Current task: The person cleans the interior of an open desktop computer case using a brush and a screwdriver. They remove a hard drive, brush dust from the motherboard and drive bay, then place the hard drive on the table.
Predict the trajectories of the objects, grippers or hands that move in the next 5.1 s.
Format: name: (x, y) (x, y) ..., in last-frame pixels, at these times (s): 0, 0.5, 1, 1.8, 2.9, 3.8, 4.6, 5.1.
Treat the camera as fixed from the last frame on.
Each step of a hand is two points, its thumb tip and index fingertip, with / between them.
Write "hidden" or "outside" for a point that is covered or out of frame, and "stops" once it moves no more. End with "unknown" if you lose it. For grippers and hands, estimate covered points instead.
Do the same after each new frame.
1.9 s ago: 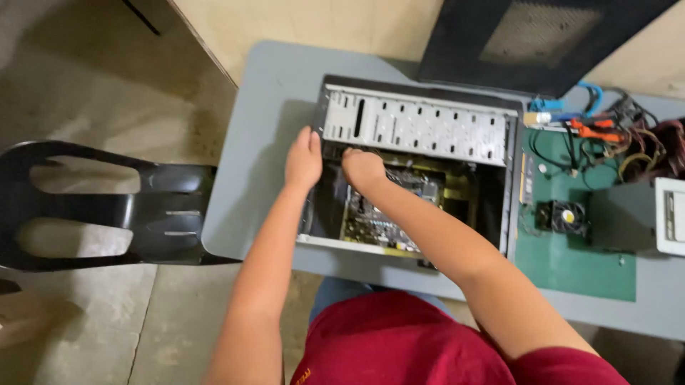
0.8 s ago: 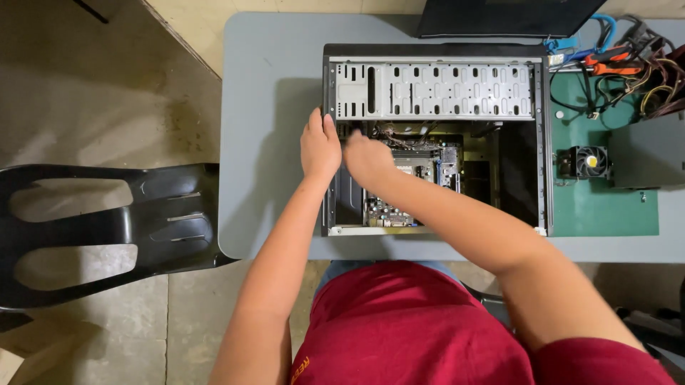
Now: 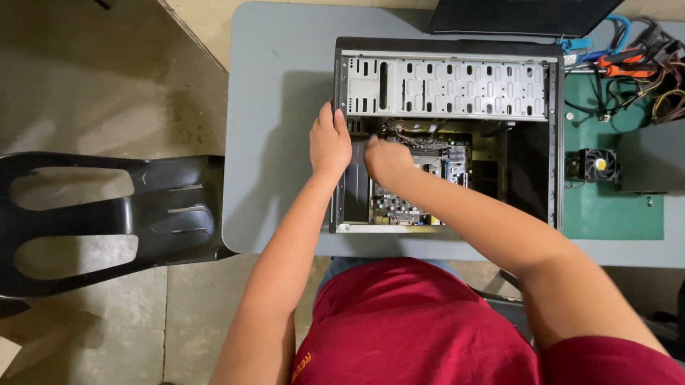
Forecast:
paintbrush with blue and yellow handle: hidden hidden hidden (367, 144) (360, 162) (531, 189) (490, 133) (452, 144)
bundle of thin front-panel wires: (410, 138) (410, 138) (410, 138) (410, 138) (410, 138) (422, 138) (413, 137) (392, 130)
left hand: (336, 111)/(328, 106) (336, 110)/(328, 105) (336, 111)/(329, 106) (334, 111)/(327, 106) (332, 111)/(324, 104) (403, 141)/(404, 140) (407, 149)/(402, 148) (392, 138)/(388, 132)
right hand: (377, 156)/(379, 153) (386, 150)/(385, 143) (380, 199)/(389, 208) (368, 167)/(371, 160) (364, 184)/(364, 174) (556, 208)/(547, 195) (501, 148)/(497, 138) (471, 159)/(464, 150)

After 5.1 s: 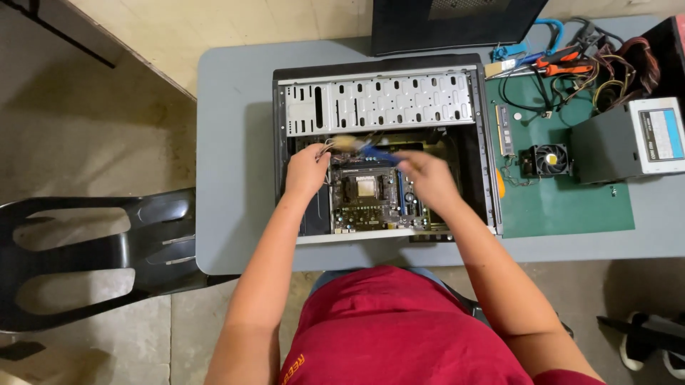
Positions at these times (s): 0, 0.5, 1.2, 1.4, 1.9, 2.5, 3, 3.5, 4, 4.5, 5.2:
paintbrush with blue and yellow handle: (381, 155) (398, 154) (376, 175) (396, 168) (386, 140) (416, 130) (435, 144) (418, 127) (380, 153) (374, 170) (401, 144)
bundle of thin front-panel wires: (326, 149) (331, 151) (333, 159) (333, 165) (335, 166) (336, 164) (343, 168) (342, 172) (333, 165) stops
left hand: (331, 155)/(329, 150) (330, 161)/(329, 157) (332, 157)/(336, 154) (330, 158)/(334, 156) (332, 158)/(337, 155) (329, 153)/(343, 155) (353, 166)/(352, 169) (342, 189)/(357, 180) (335, 188)/(349, 165) stops
right hand: (400, 167)/(395, 159) (411, 169)/(408, 160) (399, 176)/(391, 173) (421, 149)/(416, 150) (410, 123)/(401, 131) (463, 114)/(452, 118) (480, 126)/(469, 129) (453, 117)/(453, 120) (391, 155)/(388, 148) (386, 165)/(383, 162) (408, 141)/(407, 139)

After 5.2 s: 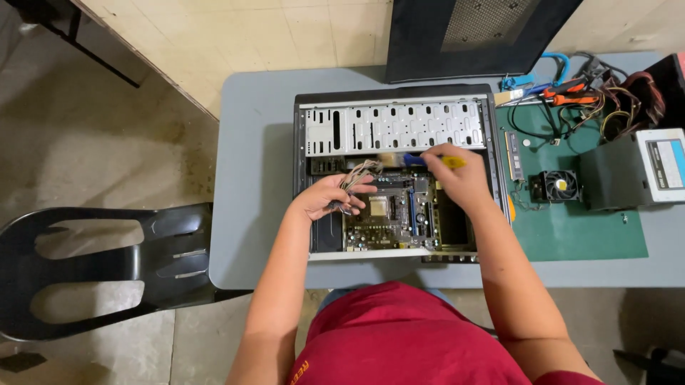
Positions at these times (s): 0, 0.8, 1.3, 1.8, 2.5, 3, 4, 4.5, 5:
paintbrush with blue and yellow handle: (417, 160) (401, 182) (420, 154) (410, 159) (418, 168) (420, 171) (414, 177) (392, 193) (426, 161)
bundle of thin front-panel wires: (352, 179) (356, 176) (379, 193) (372, 194) (368, 193) (368, 192) (351, 173) (352, 169) (360, 179)
left hand: (350, 203)/(368, 180) (352, 204)/(367, 178) (361, 204)/(379, 186) (362, 203)/(366, 191) (366, 206)/(374, 185) (362, 205)/(374, 184) (358, 178)/(371, 175) (360, 180)/(374, 173) (370, 201)/(383, 180)
right hand: (424, 158)/(424, 156) (417, 180)/(414, 176) (428, 145)/(426, 145) (423, 145)/(422, 146) (431, 155)/(430, 156) (432, 157)/(431, 157) (421, 167)/(421, 168) (401, 187)/(401, 186) (435, 157)/(437, 154)

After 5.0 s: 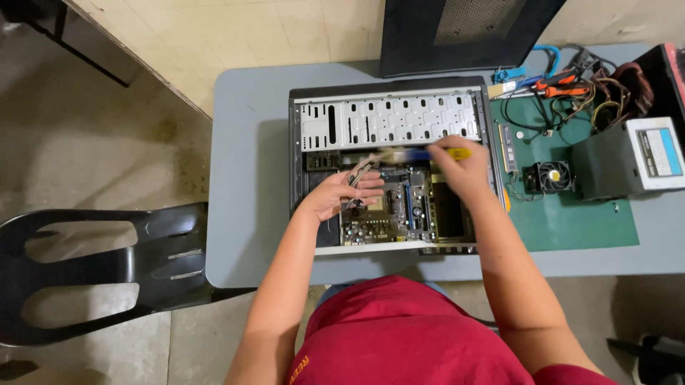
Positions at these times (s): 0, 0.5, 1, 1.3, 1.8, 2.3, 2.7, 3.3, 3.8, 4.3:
paintbrush with blue and yellow handle: (421, 155) (408, 168) (402, 212) (394, 216) (390, 216) (428, 163) (419, 165) (425, 155) (413, 166) (428, 151)
bundle of thin front-panel wires: (355, 174) (359, 169) (384, 186) (386, 186) (377, 188) (359, 181) (353, 186) stops
left hand: (366, 196)/(378, 175) (363, 196)/(373, 172) (386, 209)/(380, 187) (396, 210)/(381, 209) (393, 172)/(391, 180) (377, 169)/(379, 175) (371, 170)/(371, 177) stops
right hand: (429, 151)/(431, 148) (427, 155)/(428, 156) (403, 167)/(399, 187) (393, 176)/(391, 189) (384, 178)/(380, 182) (442, 160)/(440, 155) (434, 161)/(430, 156) (429, 158)/(431, 150) (421, 167)/(420, 162) (438, 153)/(438, 150)

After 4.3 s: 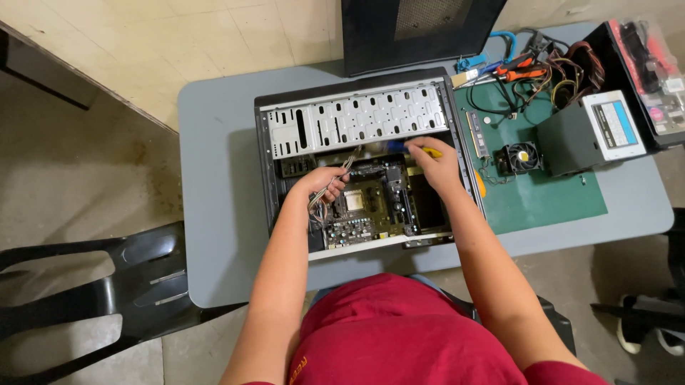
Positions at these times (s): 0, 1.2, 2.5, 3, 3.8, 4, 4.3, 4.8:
paintbrush with blue and yellow handle: (400, 147) (391, 155) (411, 152) (388, 162) (400, 148) (373, 165) (403, 159) (325, 165)
bundle of thin front-panel wires: (329, 186) (330, 185) (330, 185) (328, 186) (346, 174) (344, 173) (331, 169) (297, 151)
left hand: (348, 169)/(345, 177) (347, 170)/(344, 177) (347, 170)/(345, 177) (348, 169)/(345, 176) (352, 179)/(345, 185) (349, 182)/(341, 186) (327, 187)/(320, 184) (284, 157)/(281, 159)
right hand: (410, 147)/(409, 144) (400, 158)/(398, 151) (418, 156)/(415, 148) (404, 171)/(399, 157) (405, 165)/(399, 152) (387, 182)/(380, 170) (412, 167)/(409, 156) (332, 183)/(328, 167)

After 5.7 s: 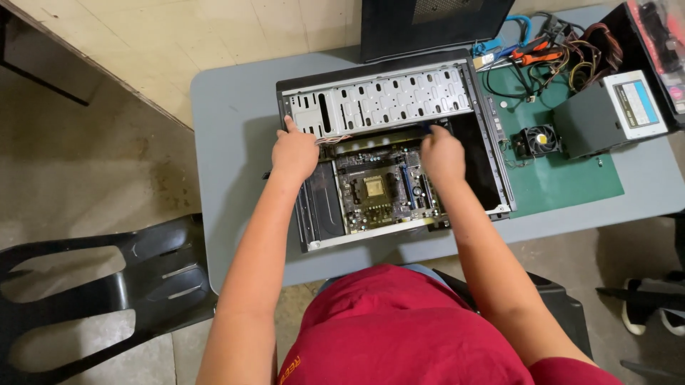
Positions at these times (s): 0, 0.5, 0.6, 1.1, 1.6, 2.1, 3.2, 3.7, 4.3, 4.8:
paintbrush with blue and yellow handle: (430, 129) (424, 135) (418, 138) (423, 136) (357, 159) (398, 145) (426, 142) (452, 159) (446, 151) (433, 142)
right hand: (429, 139)/(430, 131) (423, 149)/(426, 137) (416, 158)/(420, 146) (420, 155)/(423, 139) (371, 173)/(362, 162) (413, 155)/(406, 151) (423, 154)/(423, 146) (456, 176)/(456, 173) (452, 174)/(450, 161) (438, 176)/(432, 153)

